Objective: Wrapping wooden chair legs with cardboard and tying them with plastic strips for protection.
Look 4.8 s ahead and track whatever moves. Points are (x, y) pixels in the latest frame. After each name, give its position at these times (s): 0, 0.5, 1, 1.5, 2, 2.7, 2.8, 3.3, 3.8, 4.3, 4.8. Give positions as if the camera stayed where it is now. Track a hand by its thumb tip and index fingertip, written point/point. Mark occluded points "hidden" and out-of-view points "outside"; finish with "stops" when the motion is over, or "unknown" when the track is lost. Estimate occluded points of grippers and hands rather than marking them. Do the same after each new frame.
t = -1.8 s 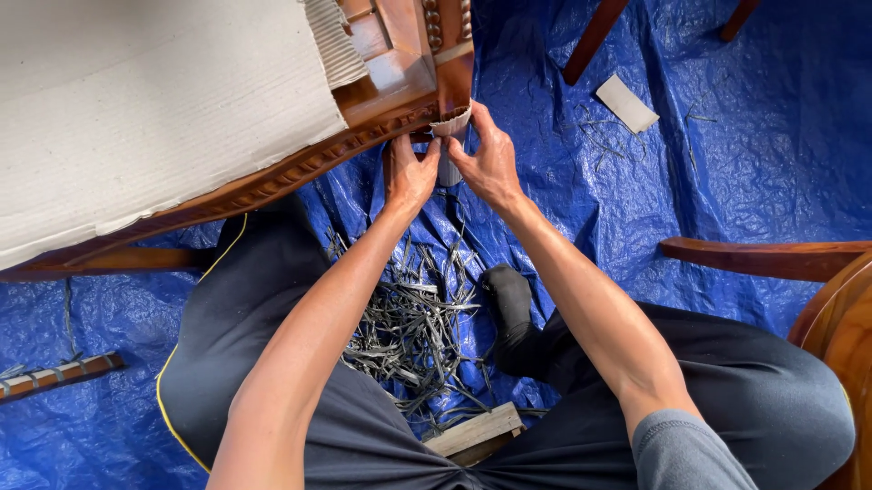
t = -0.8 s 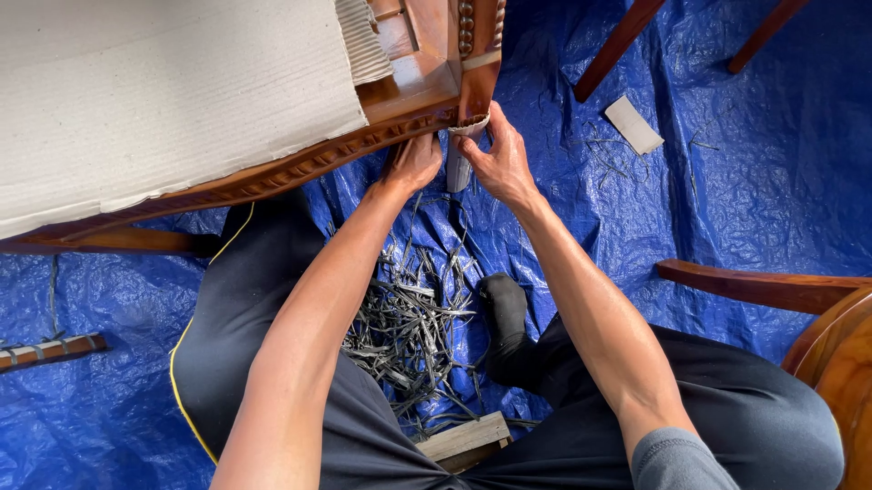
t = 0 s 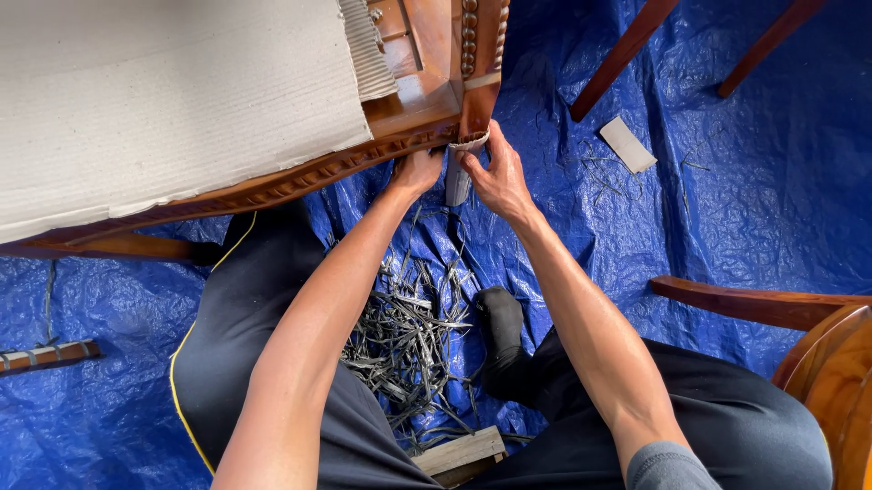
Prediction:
gray plastic strip: hidden hidden (446, 148) (447, 149) (452, 149) (464, 149) (465, 148) (463, 147) (452, 149) (451, 149) (459, 156)
left hand: (442, 144)/(442, 125) (445, 147)/(431, 132) (453, 152)/(445, 151) (450, 148)/(440, 153) (458, 150)/(444, 155) (465, 146)/(453, 153) (464, 145)/(451, 152) (457, 139)/(453, 153) (447, 143)/(439, 149) (448, 146)/(439, 139) (452, 143)/(441, 149)
right hand: (461, 151)/(468, 126) (463, 149)/(480, 117) (460, 152)/(480, 143) (453, 152)/(483, 140) (458, 157)/(484, 145) (468, 154)/(482, 148) (470, 150)/(485, 145) (460, 147)/(482, 139) (455, 149)/(475, 145) stops

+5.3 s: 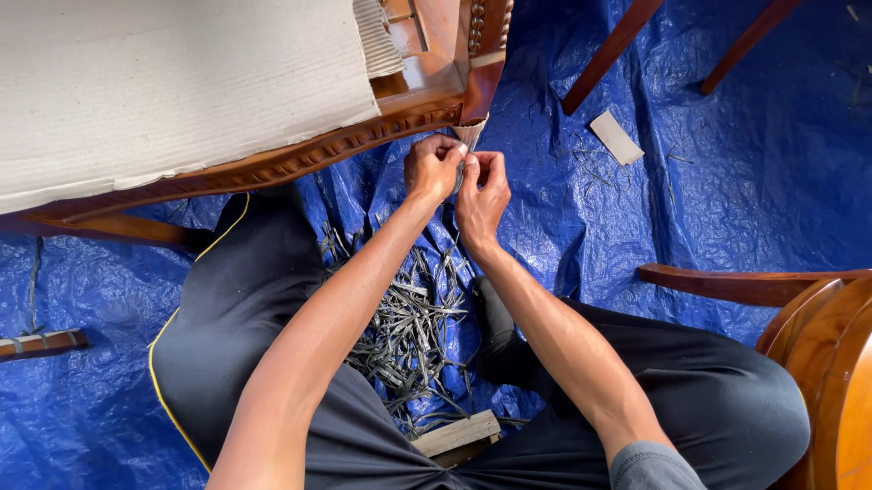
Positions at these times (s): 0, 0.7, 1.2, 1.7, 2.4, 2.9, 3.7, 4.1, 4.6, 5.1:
gray plastic strip: (466, 155) (485, 156) (474, 149) (475, 141) (478, 133) (464, 145) (455, 145) (467, 149) stops
left hand: (460, 144)/(456, 148) (467, 150)/(469, 155) (463, 150)/(463, 150) (465, 151)/(462, 155) (457, 144)/(461, 159) (455, 144)/(448, 151) (445, 137)/(435, 130) (437, 141)/(424, 126) stops
right hand: (470, 153)/(470, 159) (470, 163)/(471, 164) (476, 147)/(478, 152) (476, 133)/(480, 136) (468, 145)/(459, 149) (485, 146)/(481, 148) (475, 148)/(471, 154) (515, 138)/(518, 152) (469, 146)/(482, 151) (473, 146)/(478, 156)

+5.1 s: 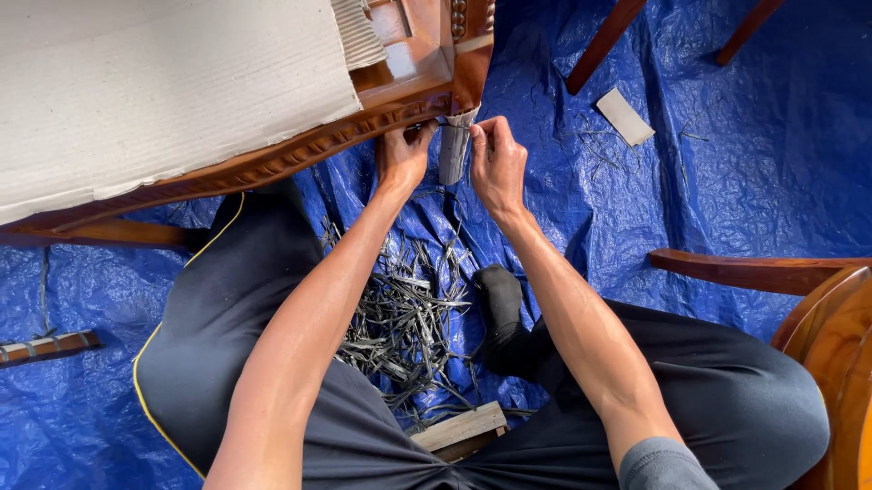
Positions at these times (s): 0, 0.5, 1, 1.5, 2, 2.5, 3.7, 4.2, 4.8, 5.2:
gray plastic strip: (456, 125) (456, 126) (457, 136) (462, 142) (458, 139) (456, 136) (476, 107) stops
gray plastic strip: hidden hidden hidden hidden hidden hidden hidden hidden (501, 181) (668, 133)
left hand: (433, 122)/(420, 106) (448, 125)/(438, 127) (450, 129)/(450, 135) (452, 130)/(457, 143) (452, 138)/(451, 141) (450, 140)/(436, 139) (378, 205)/(372, 196) (440, 234)/(436, 220) (502, 198)/(496, 188) (609, 185)/(603, 169)
right hand: (472, 125)/(478, 135) (471, 125)/(477, 136) (467, 136)/(466, 146) (459, 145)/(455, 151) (462, 134)/(458, 140) (460, 130)/(455, 136) (640, 37)/(611, 68) (607, 219)/(615, 194) (619, 214)/(634, 189) (641, 176)/(650, 185)

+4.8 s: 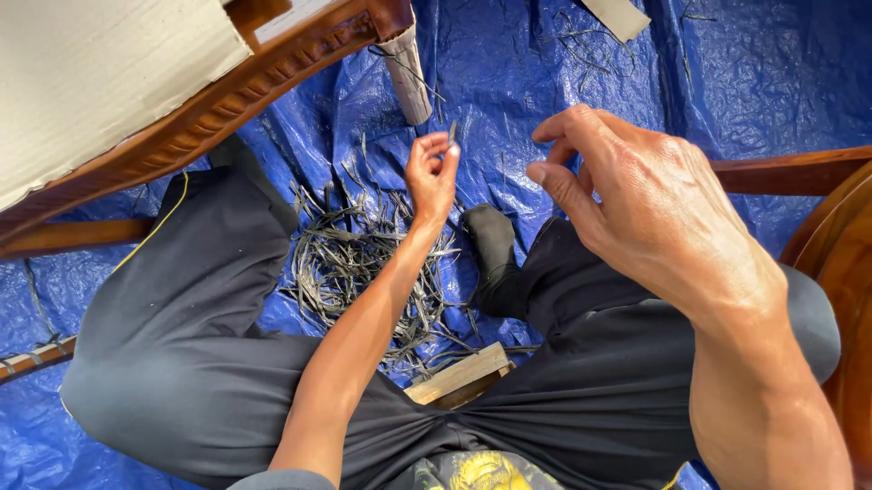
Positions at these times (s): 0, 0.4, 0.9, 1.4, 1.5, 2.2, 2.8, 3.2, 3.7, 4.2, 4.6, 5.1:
gray plastic strip: (452, 132) (595, 51) (539, 68) (421, 43) (418, 50) (385, 83) (387, 106) (394, 107) (386, 112) (383, 93) (385, 116) (400, 94)
left hand: (457, 151)/(449, 141) (540, 128)/(534, 108) (485, 124)/(483, 115) (371, 80)/(363, 61) (375, 76)/(370, 60) (356, 85)/(364, 87) (378, 114)/(383, 112) (395, 137)/(397, 136) (409, 144)/(405, 145) (355, 87)/(368, 75) (384, 102)/(377, 97) (388, 83)/(394, 93)
right hand: (532, 172)/(549, 136) (561, 115)/(579, 123) (549, 4)/(533, 21) (445, 38)/(435, 41) (432, 45)/(425, 49) (420, 87)/(415, 78) (406, 96)/(394, 82) (399, 88)/(398, 78) (398, 104)/(386, 83) (400, 111)/(378, 90) (394, 105)/(383, 89) (393, 103)/(391, 95)

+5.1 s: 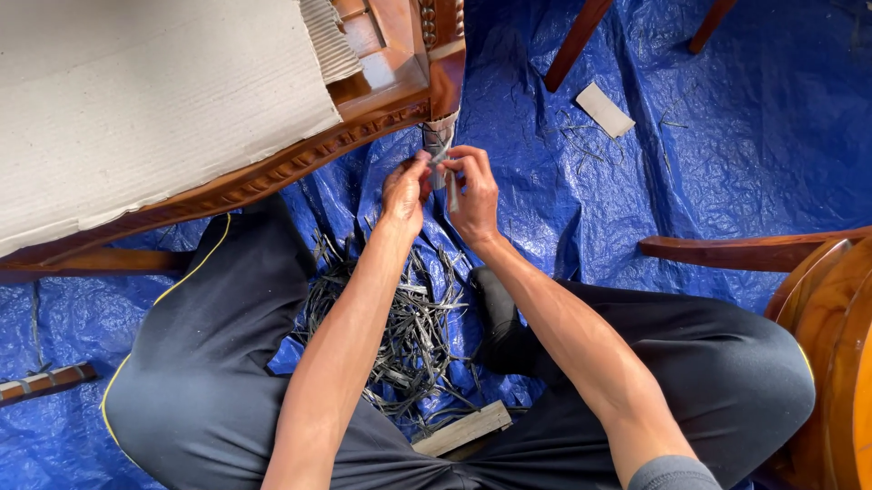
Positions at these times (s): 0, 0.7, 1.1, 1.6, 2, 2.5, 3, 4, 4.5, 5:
gray plastic strip: (443, 166) (445, 150) (440, 156) (436, 156) (437, 154) (437, 161) (436, 158) (446, 148) (442, 151) (440, 152)
left hand: (430, 155)/(433, 163) (392, 140)/(396, 134) (397, 141)/(399, 132) (424, 154)/(410, 153) (429, 150)/(431, 156) (431, 150)/(436, 157) (429, 154)/(424, 154) (435, 157)/(433, 146) (432, 156)/(428, 150) (422, 149)/(417, 148)
right hand: (441, 174)/(441, 168) (478, 140)/(506, 126) (450, 152)/(456, 161) (446, 155)/(448, 160) (443, 158)/(441, 165) (431, 170)/(422, 176) (443, 161)/(442, 168) (447, 144)/(440, 158) (448, 147)/(445, 156) (462, 151)/(455, 161)

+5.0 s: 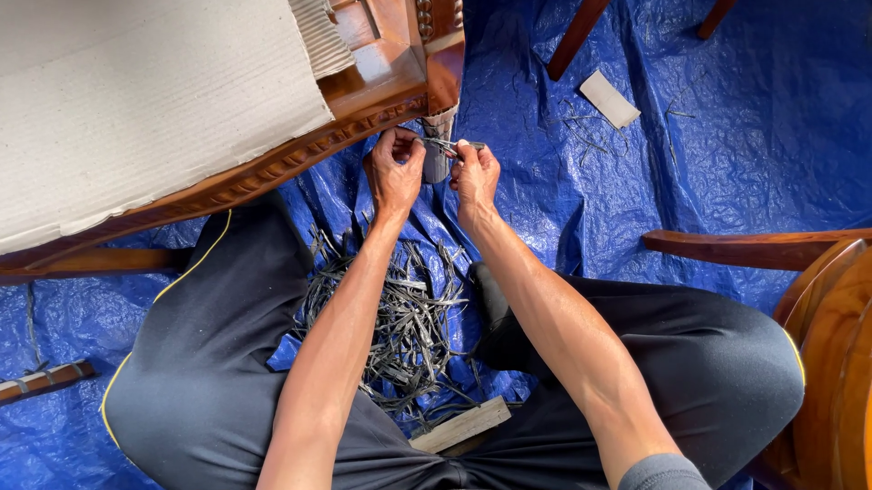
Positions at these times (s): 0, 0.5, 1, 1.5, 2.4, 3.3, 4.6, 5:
gray plastic strip: (440, 143) (443, 123) stops
gray plastic strip: hidden hidden hidden hidden (444, 181) (465, 132) (426, 149) (429, 138)
left hand: (421, 141)/(416, 139) (397, 152)/(389, 143) (383, 216)/(375, 206) (407, 221)/(394, 204) (435, 183)/(441, 176) (411, 138)/(414, 109) (413, 144)/(414, 147) (414, 149)/(415, 151)
right hand: (463, 142)/(456, 152) (480, 151)/(475, 162) (478, 174)/(480, 174) (469, 183)/(467, 183) (453, 186)/(448, 181) (475, 143)/(469, 141) (446, 145)/(441, 138) (447, 142)/(447, 136)

